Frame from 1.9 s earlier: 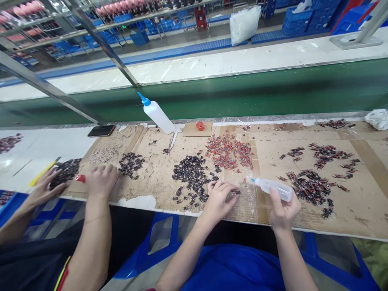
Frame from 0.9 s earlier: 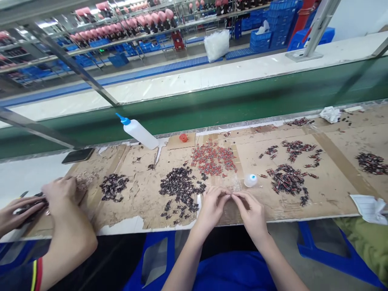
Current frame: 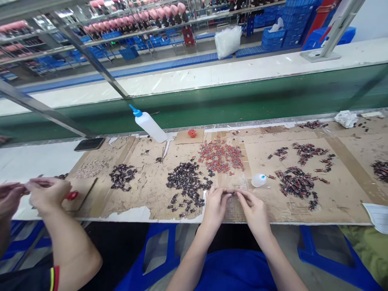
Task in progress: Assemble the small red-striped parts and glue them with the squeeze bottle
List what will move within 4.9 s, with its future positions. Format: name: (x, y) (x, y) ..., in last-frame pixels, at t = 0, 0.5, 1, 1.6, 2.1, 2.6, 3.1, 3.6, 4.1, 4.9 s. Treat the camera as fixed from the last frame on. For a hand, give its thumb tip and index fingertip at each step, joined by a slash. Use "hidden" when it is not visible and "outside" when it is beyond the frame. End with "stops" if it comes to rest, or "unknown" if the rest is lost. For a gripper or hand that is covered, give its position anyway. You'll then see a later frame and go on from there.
small squeeze bottle with blue tip: (258, 180) (258, 180) (258, 180) (258, 180) (264, 185) (258, 186) (251, 185) (251, 186) (262, 175) (260, 179)
small black part: (233, 192) (234, 193) (245, 197) hidden hidden hidden hidden hidden hidden hidden
small red-striped part: (236, 192) (236, 192) (247, 197) hidden hidden hidden hidden hidden hidden hidden
small black part: hidden hidden hidden (211, 174) (232, 188) stops
left hand: (227, 194)/(232, 194) (232, 195)/(235, 194) (244, 200)/(245, 198) (206, 171)/(214, 172) (230, 190)/(233, 190) (227, 190)/(230, 185) (227, 190)/(231, 185) (228, 190)/(231, 186) (228, 182)/(230, 179) (237, 189)/(241, 192)
right hand: (238, 193)/(234, 192) (237, 195)/(233, 193) (250, 201)/(244, 198) (258, 187)/(264, 176) (258, 190)/(263, 186) (254, 183)/(255, 187) (247, 181)/(250, 189) (248, 181)/(251, 190) (256, 180)/(267, 175) (243, 194)/(240, 193)

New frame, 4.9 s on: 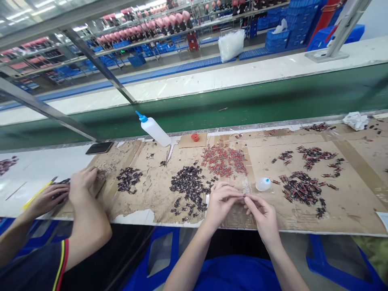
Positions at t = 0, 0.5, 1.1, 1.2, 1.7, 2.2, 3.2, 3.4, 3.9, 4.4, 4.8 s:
small squeeze bottle with blue tip: (263, 184) (263, 184) (263, 184) (263, 184) (263, 184) (263, 184) (269, 192) (260, 192) (252, 192) (253, 192) (260, 191)
small black part: (234, 191) (234, 191) (237, 195) (238, 195) (239, 199) (274, 196) hidden hidden hidden hidden hidden
small red-striped part: (245, 195) (241, 191) (241, 193) (241, 193) (241, 198) (278, 196) hidden hidden hidden hidden hidden
left hand: (240, 194)/(243, 197) (230, 194)/(234, 190) (235, 195)/(240, 195) (236, 196)/(240, 196) (237, 200)/(241, 199) (236, 191)/(240, 181) (232, 197)/(236, 195) stops
right hand: (245, 200)/(243, 198) (241, 195)/(240, 196) (240, 196)/(239, 198) (239, 197)/(239, 199) (240, 200)/(240, 201) (277, 198)/(276, 198) (268, 187)/(269, 188) (259, 186)/(260, 191) (249, 187)/(251, 193) (250, 187)/(253, 194) (259, 186)/(261, 189)

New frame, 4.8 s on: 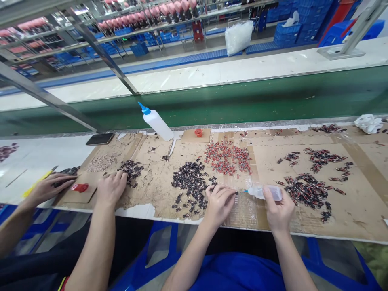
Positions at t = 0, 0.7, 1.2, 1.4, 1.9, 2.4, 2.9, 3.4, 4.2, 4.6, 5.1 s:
small squeeze bottle with blue tip: (265, 192) (262, 181) (261, 180) (261, 180) (261, 180) (261, 180) (261, 180) (261, 180) (271, 183) (283, 190) (273, 194)
small black part: hidden hidden hidden hidden hidden hidden hidden hidden (216, 193) (220, 191) (237, 199)
left hand: (233, 195)/(237, 194) (234, 177)/(237, 179) (236, 197)/(239, 197) (231, 196)/(234, 191) (232, 194)/(236, 195) (235, 199)/(238, 197) (238, 201)/(241, 200) (220, 186)/(221, 175) (208, 197)/(218, 188) (216, 190)/(225, 190) (235, 194)/(236, 195)
right hand: (264, 187)/(265, 191) (257, 185)/(267, 178) (245, 198)/(242, 198) (245, 196)/(242, 195) (241, 195)/(238, 195) (241, 199)/(238, 196) (243, 202)/(239, 198) (283, 190)/(288, 182) (260, 186)/(270, 183) (278, 189)/(281, 187) (270, 190)/(271, 192)

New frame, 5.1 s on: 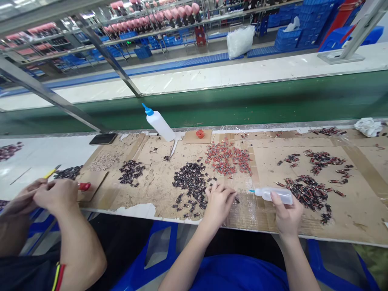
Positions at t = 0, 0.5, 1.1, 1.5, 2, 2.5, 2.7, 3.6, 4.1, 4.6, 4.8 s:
small squeeze bottle with blue tip: (273, 195) (267, 199) (259, 197) (262, 198) (266, 196) (269, 180) stops
small black part: (237, 200) (239, 199) (238, 198) (239, 199) (238, 198) (239, 197) (239, 197) (239, 199) (241, 194) (244, 187) (242, 185)
left hand: (235, 195)/(237, 196) (237, 200)/(238, 197) (233, 200)/(237, 189) (234, 200)/(237, 191) (233, 201)/(237, 192) (228, 178)/(232, 180) (228, 177)/(232, 179) (238, 199)/(241, 194) unknown
right hand: (270, 191)/(272, 193) (264, 194)/(265, 199) (255, 194)/(258, 201) (260, 194)/(259, 199) (264, 192)/(264, 196) (260, 181)/(273, 175) (259, 189)/(283, 178) (251, 195)/(250, 192) unknown

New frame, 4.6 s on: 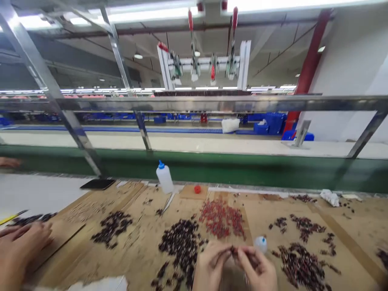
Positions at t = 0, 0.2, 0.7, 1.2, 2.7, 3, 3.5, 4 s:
small squeeze bottle with blue tip: (261, 244) (261, 244) (261, 244) (261, 244) (255, 245) (263, 246) (261, 261) (254, 263)
left hand: (231, 252)/(234, 250) (230, 244)/(232, 244) (231, 247)/(236, 248) (231, 250)/(236, 252) (203, 241)/(210, 242) (227, 261)/(233, 264) (228, 269)/(233, 263) (229, 270)/(232, 264)

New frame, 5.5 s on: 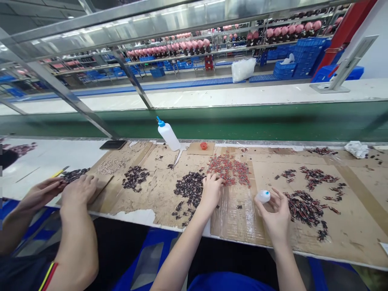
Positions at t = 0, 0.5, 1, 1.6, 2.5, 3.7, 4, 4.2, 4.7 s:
small squeeze bottle with blue tip: (263, 196) (263, 197) (263, 197) (263, 197) (263, 197) (268, 200) (266, 203) (261, 208) (255, 209)
small red-striped part: hidden (234, 201) (246, 208) (246, 213) (246, 212) hidden hidden hidden hidden
left hand: (221, 184)/(227, 184) (229, 198)/(236, 201) (234, 209)/(239, 205) (241, 209)/(247, 208) (243, 213)/(245, 212) (236, 211)/(239, 208) (233, 211)/(236, 207) (232, 211)/(234, 201) (232, 211)/(234, 200)
right hand: (256, 198)/(272, 189) (242, 210)/(240, 204) (248, 211)/(246, 210) (247, 210)/(246, 210) (247, 213)/(247, 208) (259, 205)/(268, 203) (267, 203)/(268, 203) (262, 204)/(262, 207) (254, 205)/(256, 209)

